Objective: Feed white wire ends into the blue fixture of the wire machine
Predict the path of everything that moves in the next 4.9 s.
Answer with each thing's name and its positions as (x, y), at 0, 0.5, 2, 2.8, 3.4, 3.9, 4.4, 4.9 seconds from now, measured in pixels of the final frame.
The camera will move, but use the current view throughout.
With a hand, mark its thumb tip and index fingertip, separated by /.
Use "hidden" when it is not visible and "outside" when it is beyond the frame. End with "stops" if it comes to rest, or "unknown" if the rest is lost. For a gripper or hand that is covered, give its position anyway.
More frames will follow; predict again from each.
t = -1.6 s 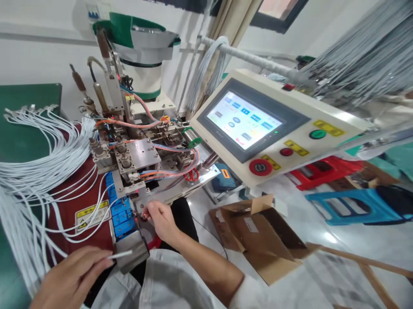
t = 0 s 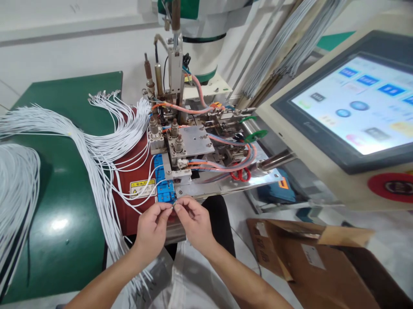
white wire: (168, 209) (166, 212) (167, 208) (166, 198) (166, 198) (166, 198) (167, 199) (163, 191)
left hand: (169, 209)/(173, 211) (168, 212)/(172, 211) (168, 210)/(168, 201) (159, 200)/(164, 201) (160, 201)/(164, 201) (159, 201)/(164, 202) (158, 202)/(165, 202) (152, 210)/(162, 201)
right hand: (177, 205)/(175, 211) (176, 207)/(174, 213) (178, 204)/(177, 210) (179, 194)/(180, 200) (181, 193)/(180, 198) (181, 192)/(181, 198) (179, 191)/(180, 202) (191, 187)/(187, 194)

